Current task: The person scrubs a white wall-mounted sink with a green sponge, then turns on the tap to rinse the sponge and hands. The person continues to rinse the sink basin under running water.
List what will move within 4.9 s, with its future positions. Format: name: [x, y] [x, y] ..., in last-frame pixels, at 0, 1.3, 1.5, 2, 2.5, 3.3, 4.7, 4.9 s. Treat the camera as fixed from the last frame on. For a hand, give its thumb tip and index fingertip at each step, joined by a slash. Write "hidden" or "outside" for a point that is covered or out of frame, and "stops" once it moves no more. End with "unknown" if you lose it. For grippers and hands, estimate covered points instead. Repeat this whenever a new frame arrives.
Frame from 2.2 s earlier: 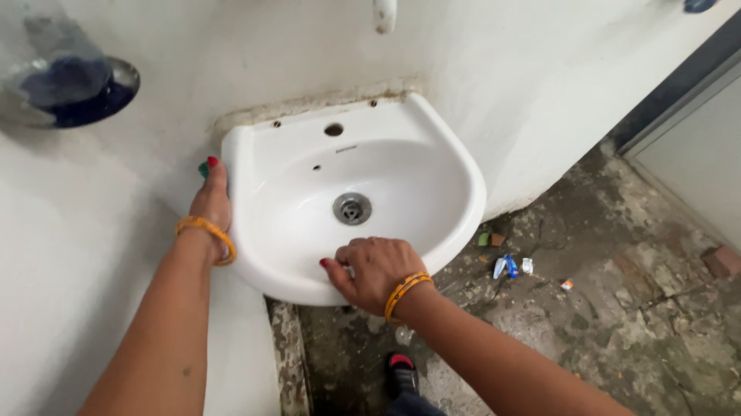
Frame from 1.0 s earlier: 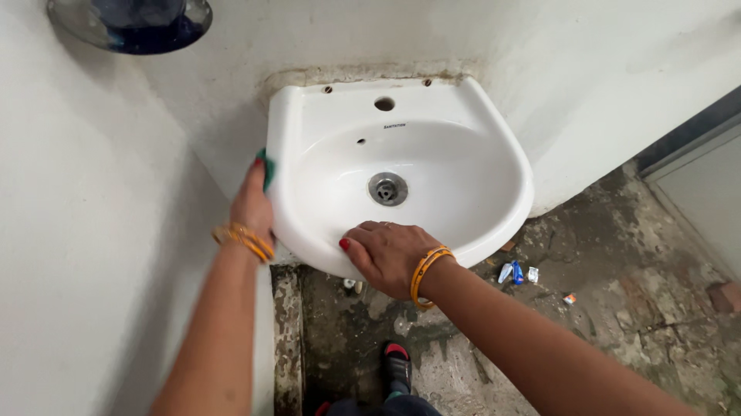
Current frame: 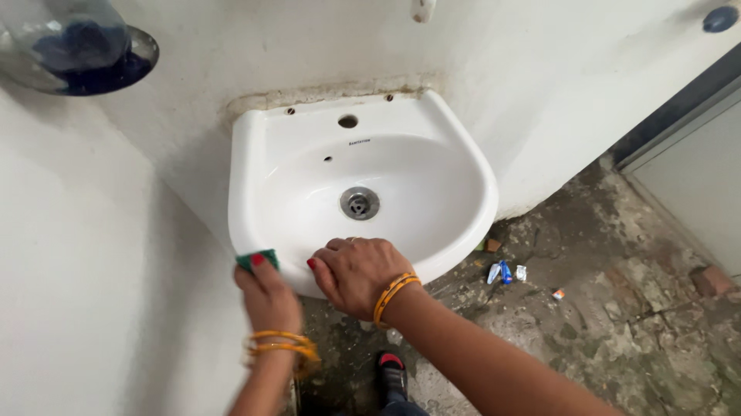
green scouring sponge: [257, 261] [314, 301] [319, 294] [327, 303] [433, 278] [421, 285] [443, 271] [465, 246]
left hand: [250, 252]/[249, 256] [302, 277]/[325, 257] [303, 277]/[331, 269] [279, 299]/[268, 285] [375, 277]/[371, 267] [392, 263]/[389, 256] [493, 190]/[492, 202] [505, 178]/[496, 184]
right hand: [316, 263]/[326, 270] [347, 268]/[345, 252] [391, 290]/[400, 290] [381, 278]/[333, 260] [498, 269]/[423, 246] [488, 254]/[415, 241] [502, 241]/[435, 232] [515, 201]/[455, 203]

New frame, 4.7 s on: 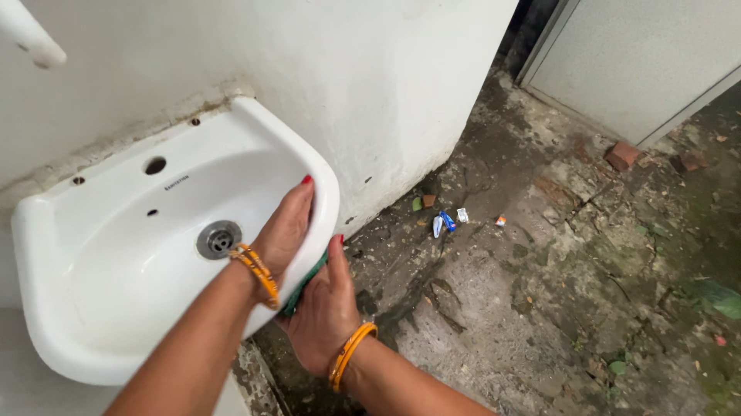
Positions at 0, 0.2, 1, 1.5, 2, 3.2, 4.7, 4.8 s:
green scouring sponge: [303, 285] [324, 246] [287, 146] [311, 161] [313, 178] [244, 124] [223, 139] [193, 161]
left hand: [312, 182]/[340, 188] [306, 169]/[332, 169] [248, 153]/[310, 175] [217, 118]/[282, 165] [170, 99]/[242, 167] [128, 101]/[239, 173] [144, 237]/[147, 178] [152, 235]/[152, 177]
right hand: [345, 233]/[293, 243] [346, 183]/[310, 201] [262, 150]/[306, 144] [300, 163]/[318, 163] [294, 187]/[326, 165] [254, 157]/[259, 109] [189, 196]/[207, 133] [172, 208]/[180, 146]

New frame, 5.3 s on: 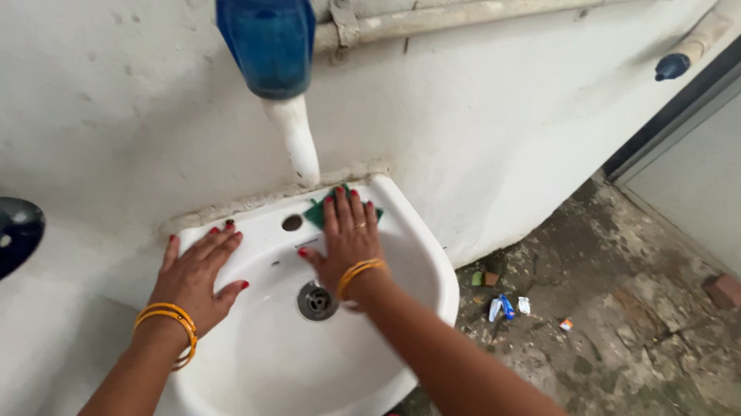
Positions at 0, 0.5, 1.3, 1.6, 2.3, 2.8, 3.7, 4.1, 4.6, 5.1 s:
green scouring sponge: [339, 210] [335, 214] [299, 223] [225, 241] [235, 257] [216, 260] [366, 218] [229, 251] [209, 248] [164, 281]
left hand: [240, 283]/[238, 231] [241, 287]/[235, 229] [236, 291]/[209, 218] [229, 282]/[184, 214] [203, 282]/[195, 245] [194, 284]/[193, 247] [214, 283]/[216, 253] [209, 277]/[199, 245] [181, 271]/[174, 244] [158, 286]/[112, 273]
right hand: [305, 251]/[332, 197] [317, 245]/[328, 199] [279, 257]/[299, 209] [232, 272]/[228, 229] [249, 281]/[238, 241] [223, 295]/[215, 250] [331, 256]/[360, 194] [219, 298]/[216, 240] [210, 281]/[213, 236] [179, 290]/[171, 268]

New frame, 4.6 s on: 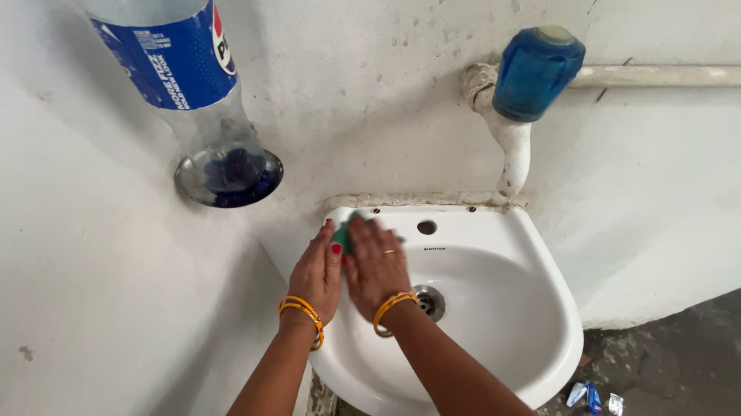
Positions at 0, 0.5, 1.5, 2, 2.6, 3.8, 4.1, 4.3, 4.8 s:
green scouring sponge: [353, 235] [314, 251] [306, 320] [314, 358] [354, 355] [355, 267] [421, 253] [379, 245] [404, 255]
left hand: [334, 247]/[329, 223] [316, 254]/[281, 233] [262, 339]/[317, 314] [267, 313]/[278, 294] [340, 327]/[339, 286] [377, 315]/[365, 274] [384, 312]/[361, 264] [402, 292]/[376, 246] [409, 281]/[386, 240]
right hand: [348, 262]/[358, 226] [325, 262]/[320, 242] [315, 359]/[302, 338] [336, 389]/[332, 330] [377, 386]/[366, 353] [364, 281]/[369, 268] [402, 267]/[414, 252] [374, 263]/[380, 253] [406, 267]/[409, 253]

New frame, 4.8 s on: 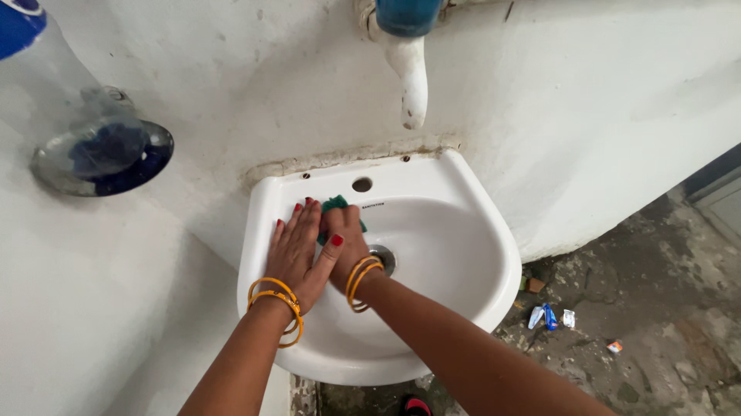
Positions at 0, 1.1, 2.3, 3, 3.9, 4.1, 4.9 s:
green scouring sponge: [338, 215] [329, 212] [313, 327] [485, 319] [519, 241] [468, 180] [478, 202]
left hand: [339, 239]/[313, 202] [331, 231]/[302, 195] [323, 246]/[309, 222] [473, 283]/[527, 297] [537, 260]/[497, 212] [534, 252]/[485, 204] [491, 190]/[466, 160]
right hand: [342, 228]/[342, 212] [336, 221]/[336, 205] [316, 337]/[331, 319] [441, 350]/[486, 323] [552, 258]/[500, 232] [506, 176]/[466, 166] [506, 192]/[456, 193]

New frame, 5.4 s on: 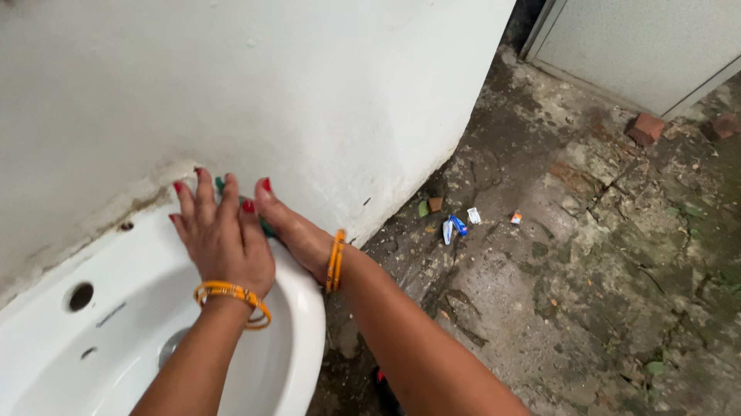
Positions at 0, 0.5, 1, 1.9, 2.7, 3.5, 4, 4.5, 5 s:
green scouring sponge: [244, 205] [277, 220] [328, 314] outside outside outside outside outside [162, 360]
left hand: [252, 211]/[232, 177] [323, 254]/[294, 214] [318, 350]/[288, 279] outside outside outside outside outside [98, 372]/[148, 336]
right hand: [266, 187]/[242, 204] [313, 242]/[286, 232] [329, 337]/[278, 319] [328, 389]/[239, 395] outside outside outside unknown

